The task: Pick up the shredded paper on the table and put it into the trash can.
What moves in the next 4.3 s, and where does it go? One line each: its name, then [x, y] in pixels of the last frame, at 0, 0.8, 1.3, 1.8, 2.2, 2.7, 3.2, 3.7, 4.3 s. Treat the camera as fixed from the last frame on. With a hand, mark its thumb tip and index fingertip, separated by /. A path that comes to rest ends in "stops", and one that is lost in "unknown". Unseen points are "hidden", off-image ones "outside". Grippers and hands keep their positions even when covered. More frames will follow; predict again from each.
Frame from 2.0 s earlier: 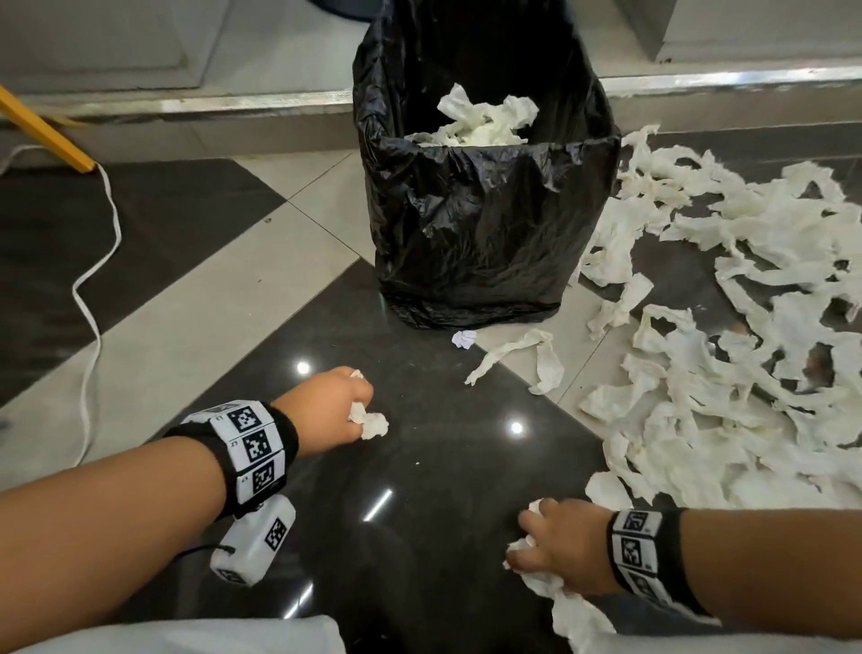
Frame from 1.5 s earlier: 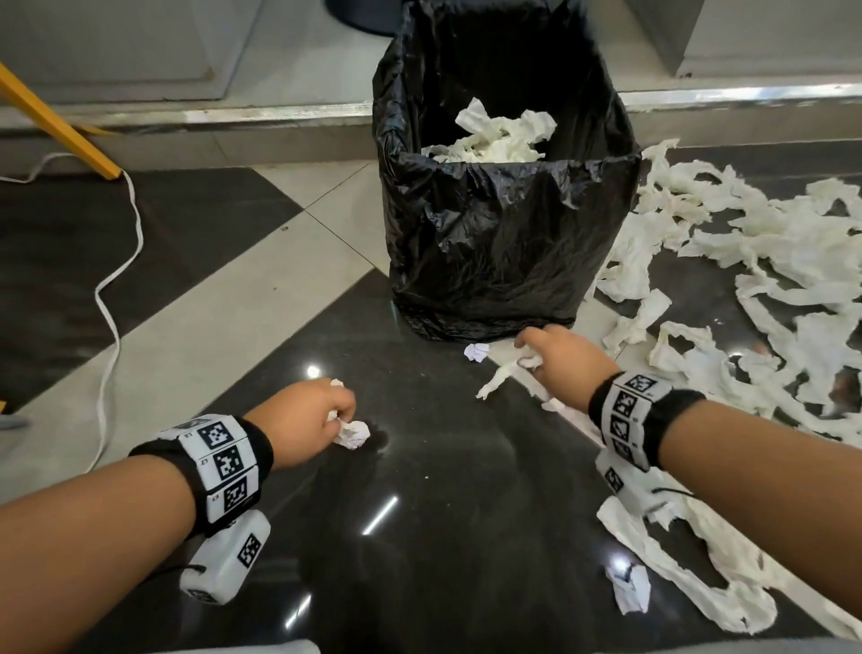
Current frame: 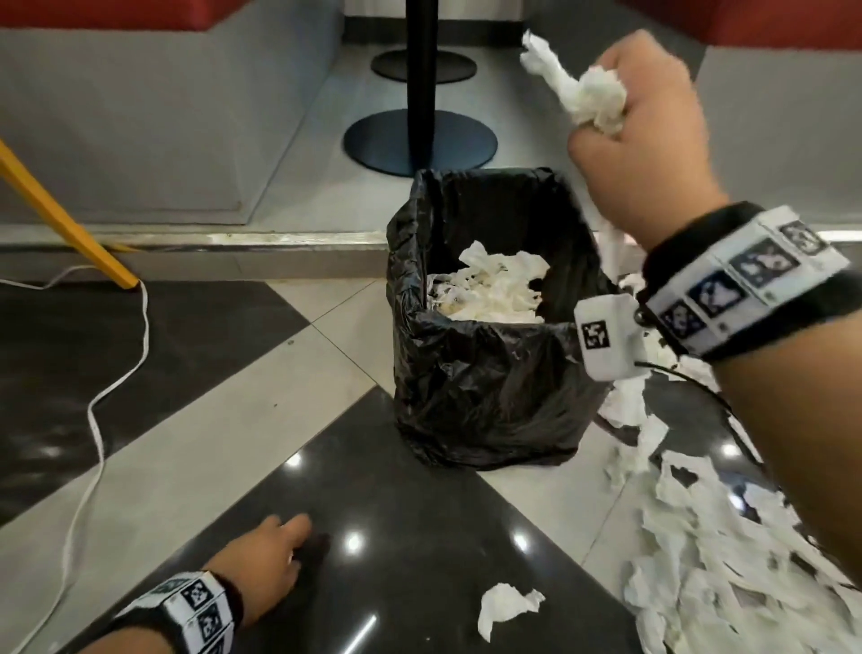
small white paper scrap: [506, 607] [505, 608] [606, 282] hidden hidden hidden hidden hidden hidden
large bunch of white paper strips: [714, 573] [714, 573] [714, 573] [714, 573] [714, 573] outside [854, 597] outside outside
left hand: [303, 562]/[305, 546] [548, 201]/[510, 170] [311, 401]/[308, 388] [406, 517]/[404, 516] [518, 529]/[518, 530] [478, 523]/[475, 528] [578, 604]/[564, 605] outside outside/[767, 615]
right hand: [584, 124]/[583, 82] [495, 584]/[522, 555] [581, 273]/[553, 256] [770, 635]/[756, 621] outside outside [791, 546]/[746, 520] outside outside

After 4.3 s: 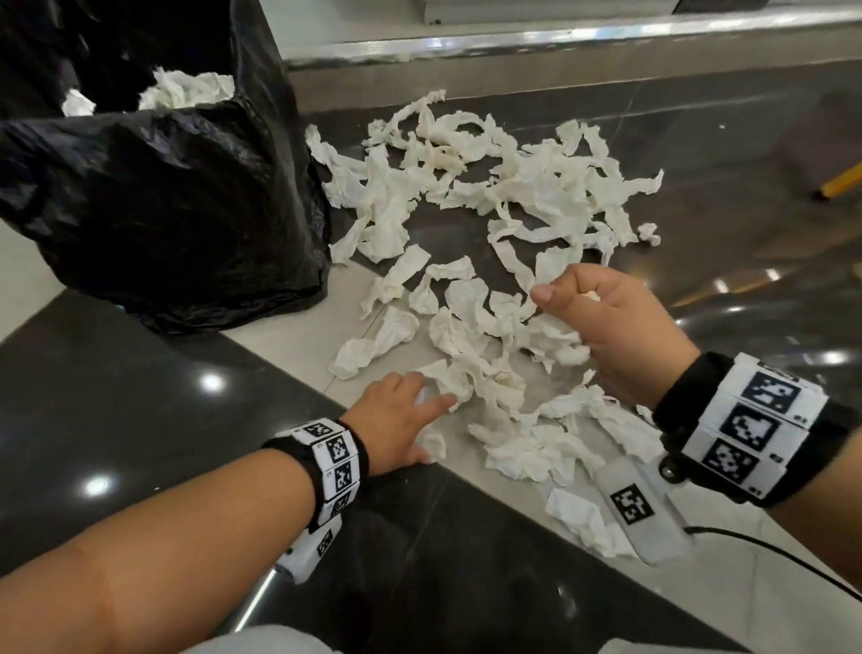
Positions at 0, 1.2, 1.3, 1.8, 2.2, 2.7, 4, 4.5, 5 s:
large bunch of white paper strips: [552, 337] [458, 354] [475, 344] [539, 239] outside hidden hidden hidden hidden
torn white tissue pieces: [434, 411] [368, 375] [376, 369] [307, 396] [160, 456] outside hidden hidden hidden
torn white tissue pieces: hidden [434, 336] [434, 336] [434, 336] [434, 336] [434, 336] [455, 330] [388, 403] [312, 404]
bunch of white paper strips: hidden hidden hidden hidden hidden hidden [589, 371] [576, 376] [501, 355]
left hand: [434, 454]/[456, 391] [367, 383]/[376, 361] [367, 371]/[387, 320] [312, 395]/[300, 404] [188, 446]/[200, 423] outside/[6, 323] [458, 405]/[480, 370] [389, 407]/[396, 391] [288, 398]/[308, 396]
right hand: [529, 287]/[560, 320] [521, 405]/[515, 388] [547, 401]/[532, 375] [514, 201]/[552, 221] outside [428, 213]/[395, 158] [576, 450]/[595, 460] [581, 413]/[564, 408] [474, 367]/[485, 341]

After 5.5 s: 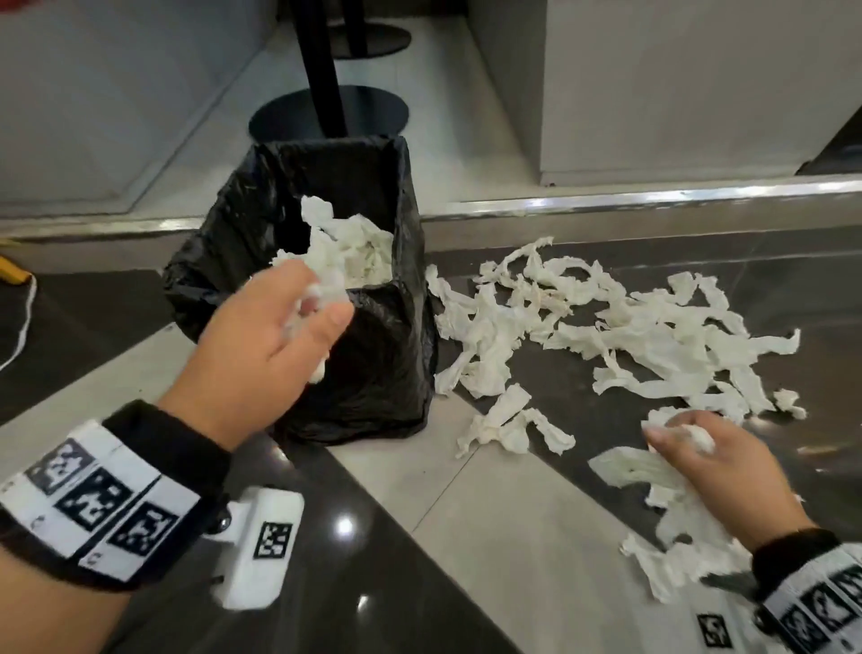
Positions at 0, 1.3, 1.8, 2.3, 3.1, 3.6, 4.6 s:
bunch of white tissue scraps: hidden [705, 494] [697, 456] [707, 444] [640, 499] [654, 468] hidden
torn white paper strips: [512, 425] [512, 425] [512, 421] [514, 524] [412, 488] [334, 225] hidden
left hand: [340, 302]/[320, 311] [394, 409]/[399, 415] [497, 459]/[504, 437] [523, 505]/[509, 491] [426, 486]/[428, 484] [365, 217]/[368, 217] [429, 330]/[434, 328]
right hand: [645, 427]/[660, 436] [700, 540]/[687, 510] [722, 447]/[696, 450] [698, 412]/[705, 401] [646, 553]/[636, 532] [653, 479]/[643, 465] [620, 191]/[603, 187]

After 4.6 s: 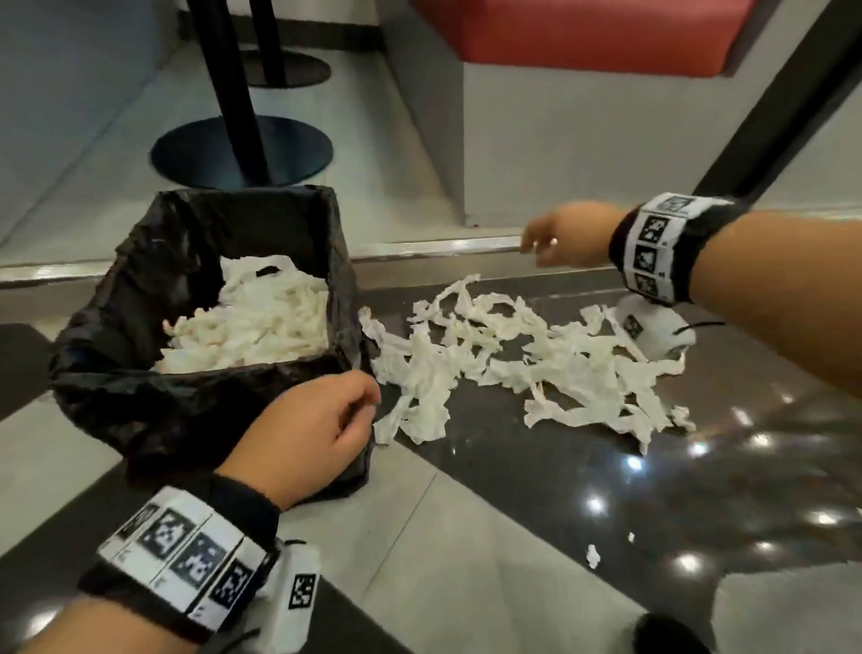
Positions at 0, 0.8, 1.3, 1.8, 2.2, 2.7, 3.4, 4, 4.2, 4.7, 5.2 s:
bunch of white paper strips: [418, 384] [418, 384] [421, 380] [440, 430] [444, 433] [256, 171] hidden hidden hidden hidden hidden
bunch of wide white tissue pieces: [572, 391] [552, 360] [593, 355] [529, 377] [520, 408] [512, 225] [311, 250] hidden hidden hidden hidden
crumpled white paper strips: hidden hidden hidden [438, 386] [438, 386] [438, 386] [438, 386] [438, 386] [437, 381] [465, 425] [446, 427]
bunch of white paper strips: [620, 371] [620, 371] [620, 371] [620, 371] [620, 371] [620, 371] [620, 371] [620, 371] [620, 371] [597, 355] [582, 345]
left hand: [374, 407]/[379, 405] [439, 423]/[435, 430] [437, 426]/[439, 389] [443, 422]/[439, 419] [459, 421]/[452, 413] [294, 166]/[282, 114] [304, 256]/[268, 208] [492, 378]/[488, 352] [477, 413]/[469, 361] [463, 422]/[469, 417] [446, 398]/[448, 408]
right hand: [540, 256]/[525, 250] [574, 363]/[564, 359] [612, 314]/[627, 350] [547, 363]/[526, 332] [523, 406]/[511, 395] [513, 231]/[505, 215] [330, 242]/[311, 204] [691, 387]/[684, 384] [715, 395]/[703, 385] [631, 411]/[625, 358] [591, 323]/[603, 339]

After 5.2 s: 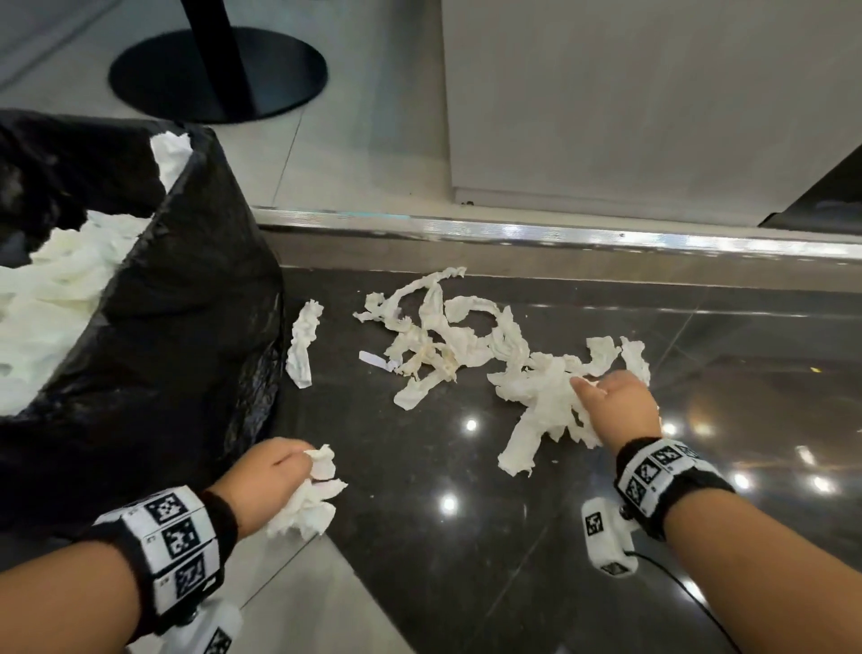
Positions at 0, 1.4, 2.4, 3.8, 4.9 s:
bunch of white paper strips: [559, 401] outside hidden hidden hidden
stained white paper shreds: [426, 351] [426, 351] [426, 351] [438, 349] outside
bunch of thin white paper strips: [617, 356] [617, 356] [617, 356] [554, 373] [408, 315]
left hand: [315, 459]/[304, 480] outside [258, 374]/[262, 388] [437, 384]/[440, 371] outside
right hand: [577, 374]/[590, 399] outside [698, 313]/[702, 318] [566, 344]/[555, 343] [401, 349]/[392, 327]

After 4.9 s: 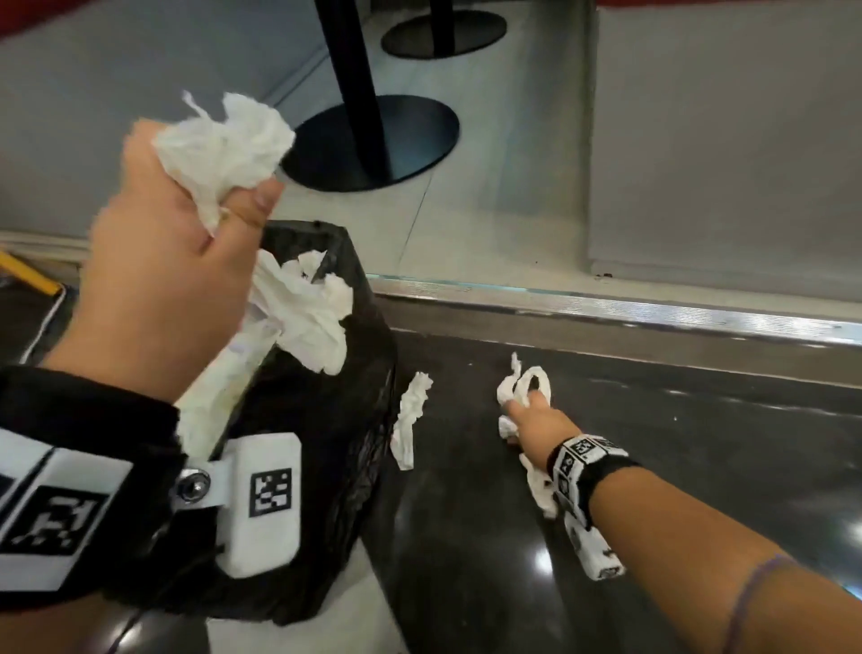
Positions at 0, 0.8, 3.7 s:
bunch of thin white paper strips: [523, 402] [436, 444] hidden
left hand: [264, 150]/[231, 151] [93, 336]/[59, 259] outside
right hand: [512, 443]/[503, 413] [413, 461]/[414, 441] [308, 490]/[282, 503]

